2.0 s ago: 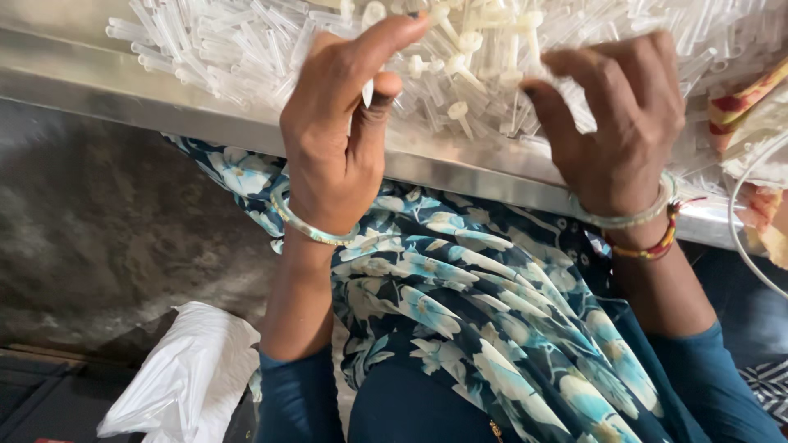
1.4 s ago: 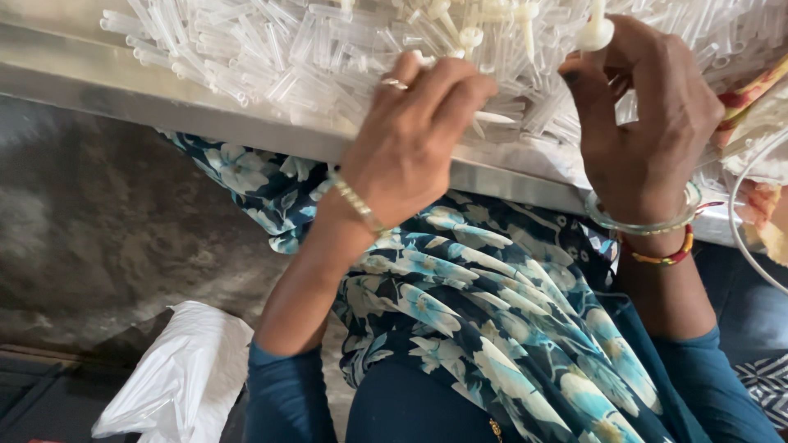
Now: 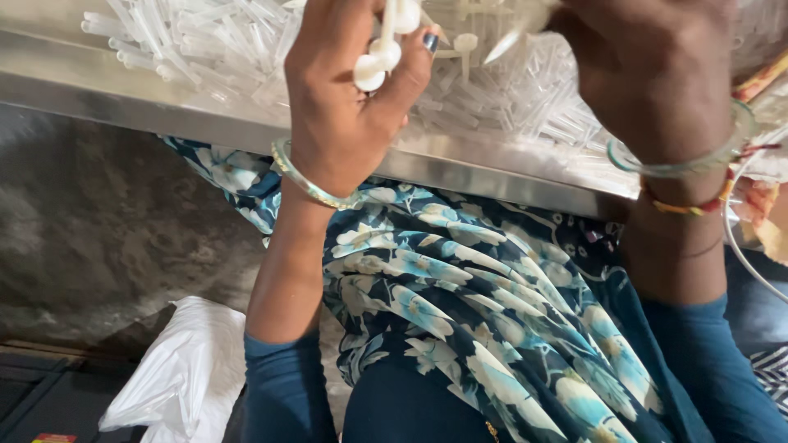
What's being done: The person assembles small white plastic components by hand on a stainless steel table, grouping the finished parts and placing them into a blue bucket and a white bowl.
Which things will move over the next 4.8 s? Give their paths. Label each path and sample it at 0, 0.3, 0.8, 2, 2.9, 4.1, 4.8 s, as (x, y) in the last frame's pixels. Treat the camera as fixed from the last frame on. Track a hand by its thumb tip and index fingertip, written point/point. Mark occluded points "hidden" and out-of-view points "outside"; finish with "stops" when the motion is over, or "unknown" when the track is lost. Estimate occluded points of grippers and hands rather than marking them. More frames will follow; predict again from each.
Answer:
bunch of white plastic nozzles: (384, 44) (388, 51) (490, 74) (479, 25) (490, 45) (450, 207) (428, 207)
left hand: (429, 41)/(415, 0) (417, 43)/(404, 22) (459, 35)/(489, 3) (513, 30)/(489, 4) (536, 76)/(528, 53) (476, 236)/(476, 177) (460, 236)/(447, 177)
right hand: (589, 40)/(569, 29) (603, 86)/(618, 55) (567, 121)/(606, 88) (678, 82)/(662, 39) (673, 94)/(691, 30) (486, 207)/(495, 181) (557, 103)/(553, 83)

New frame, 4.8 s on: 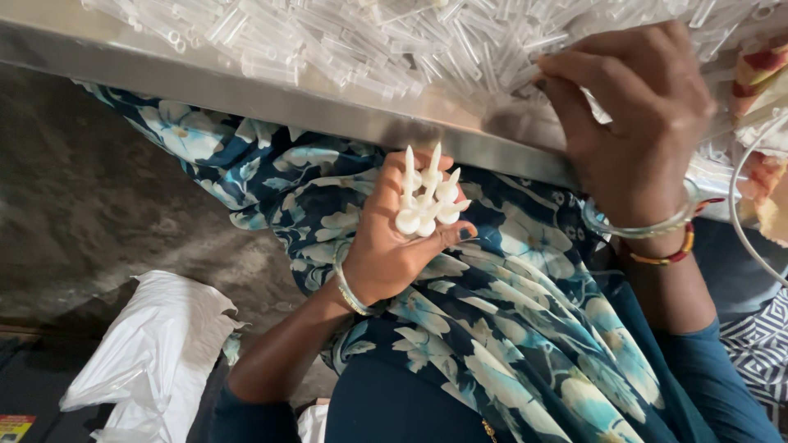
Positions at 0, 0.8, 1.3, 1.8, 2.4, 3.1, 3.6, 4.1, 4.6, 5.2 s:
bunch of white plastic nozzles: (427, 199) (427, 197) (429, 194) (437, 198) (434, 204) (440, 211) (445, 221) (447, 214) stops
clear plastic tube cap: hidden hidden (490, 191) (479, 203) (474, 213) (477, 222) (484, 230) stops
clear plastic tube cap: hidden hidden hidden hidden (489, 172) (466, 193) (473, 201) stops
left hand: (460, 230)/(446, 168) (459, 224)/(439, 161) (450, 228)/(442, 156) (462, 221)/(440, 158) (458, 223)/(441, 167) (454, 231)/(444, 174) (454, 232)/(444, 187) (471, 240)/(446, 153) (471, 239)/(449, 166) (473, 237)/(448, 172)
right hand: (566, 90)/(565, 69) (512, 93)/(522, 72) (522, 191)/(531, 198) (496, 194)/(486, 170) (519, 169)/(526, 164) (467, 74)/(485, 49) (513, 173)/(528, 140) (490, 145)/(499, 108) (524, 83)/(528, 59) (531, 86)/(523, 62)

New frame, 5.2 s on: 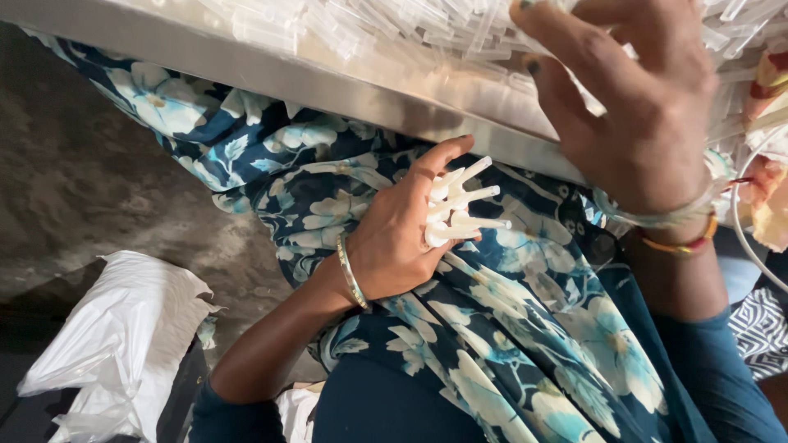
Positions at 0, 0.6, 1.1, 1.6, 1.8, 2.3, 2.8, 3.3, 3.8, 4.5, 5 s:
bunch of white plastic nozzles: (453, 209) (468, 220) (453, 202) (454, 201) (454, 201) (455, 200) (468, 210) (465, 205) (447, 191) (444, 185) (439, 183)
left hand: (475, 234)/(458, 165) (446, 227)/(471, 141) (473, 234)/(459, 136) (476, 231)/(459, 155) (474, 232)/(460, 149) (469, 230)/(460, 134) (451, 219)/(447, 118) (451, 207)/(437, 111) (468, 220)/(427, 105) (462, 218)/(427, 110) (461, 214)/(427, 98)
right hand: (554, 83)/(552, 55) (503, 204)/(498, 184) (540, 71)/(527, 60) (546, 79)/(540, 77) (550, 82)/(549, 74) (563, 99)/(557, 88) (500, 224)/(533, 181) (498, 191)/(527, 160) (539, 189)/(541, 178) (513, 132)/(535, 107) (537, 194)/(536, 168)

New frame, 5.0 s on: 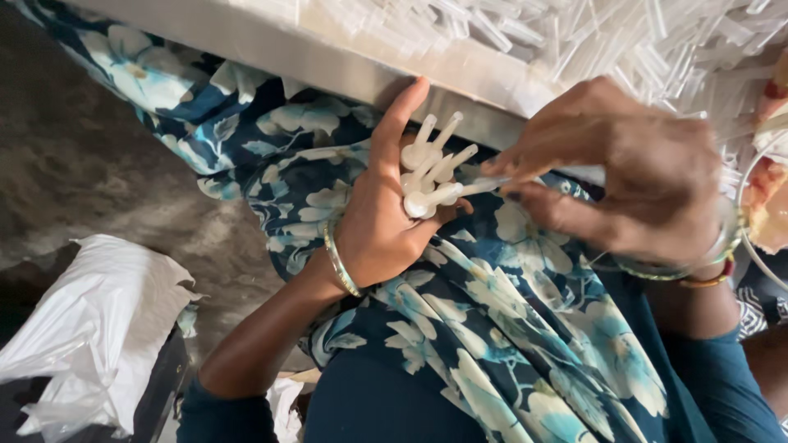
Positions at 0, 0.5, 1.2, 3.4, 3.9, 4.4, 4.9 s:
bunch of white plastic nozzles: (432, 175) (448, 181) (448, 184) hidden hidden hidden hidden
bunch of white plastic nozzles: hidden hidden hidden hidden hidden (452, 8) outside
left hand: (456, 207)/(420, 84) (458, 208)/(435, 91) (470, 212)/(435, 99) outside (468, 89)/(506, 42) (513, 1)/outside (467, 8)/outside
right hand: (535, 189)/(535, 161) (483, 230)/(484, 197) (556, 133)/(547, 113) (616, 52)/outside (649, 14)/outside (714, 17)/outside (723, 24)/outside

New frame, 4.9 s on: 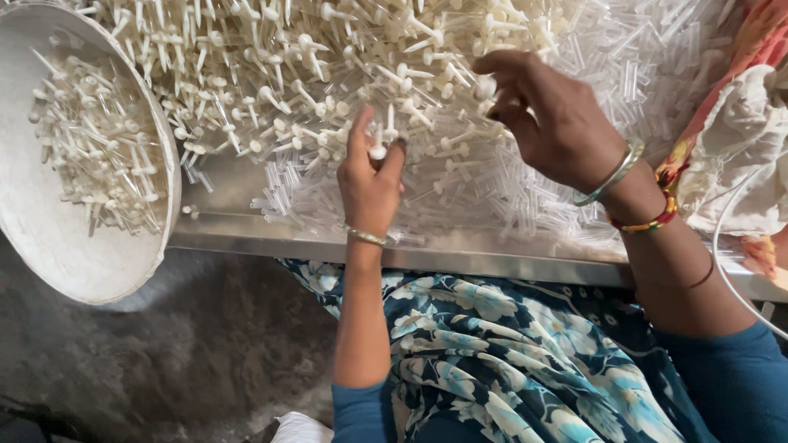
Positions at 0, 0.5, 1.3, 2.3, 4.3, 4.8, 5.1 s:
bunch of white plastic nozzles: (382, 143) (388, 141) (393, 140) hidden (340, 203) (351, 211) (334, 178)
left hand: (400, 144)/(374, 112) (413, 141)/(396, 131) (417, 144)/(415, 124) (386, 158)/(378, 136) (376, 204)/(357, 205) (372, 189)/(348, 193) (352, 167)/(318, 164)
right hand: (499, 113)/(485, 70) (493, 128)/(459, 125) (475, 122)/(484, 105) (412, 196)/(388, 150) (436, 139)/(412, 117) (451, 114)/(435, 97) (419, 84)/(402, 74)

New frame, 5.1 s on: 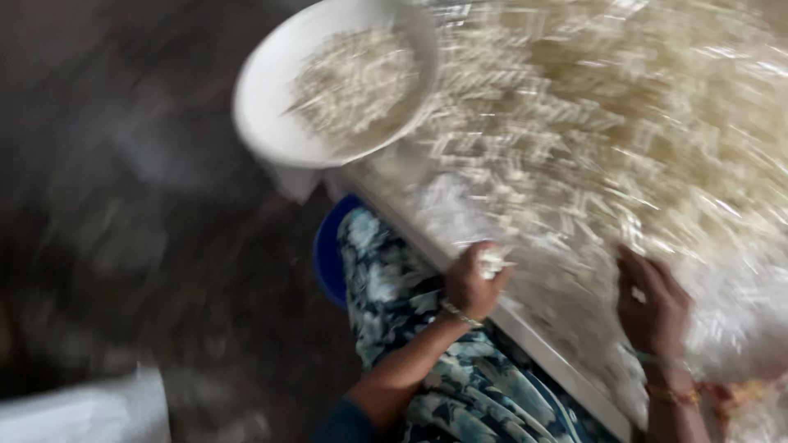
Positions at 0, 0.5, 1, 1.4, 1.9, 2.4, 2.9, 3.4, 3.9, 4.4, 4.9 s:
bunch of white plastic nozzles: (492, 262) (483, 256) (491, 257) (501, 252) (497, 240) (498, 244) (505, 239) (506, 242) (499, 246) (488, 247) (490, 245)
left hand: (510, 266)/(492, 245) (495, 264)/(479, 242) (500, 264)/(486, 243) (508, 265)/(492, 246) (507, 251)/(492, 228) (508, 252)/(492, 232) (516, 247)/(500, 228) (515, 248)/(501, 231) (508, 252)/(493, 234) (496, 254)/(482, 235) (497, 253)/(484, 233)
right hand: (624, 264)/(621, 250) (604, 258)/(598, 251) (621, 265)/(614, 256) (620, 256)/(614, 247) (566, 251)/(560, 240) (583, 252)/(574, 237) (570, 254)/(560, 236) (572, 246)/(565, 230) (561, 258)/(551, 241) (543, 264)/(539, 249) (539, 263)/(533, 249)

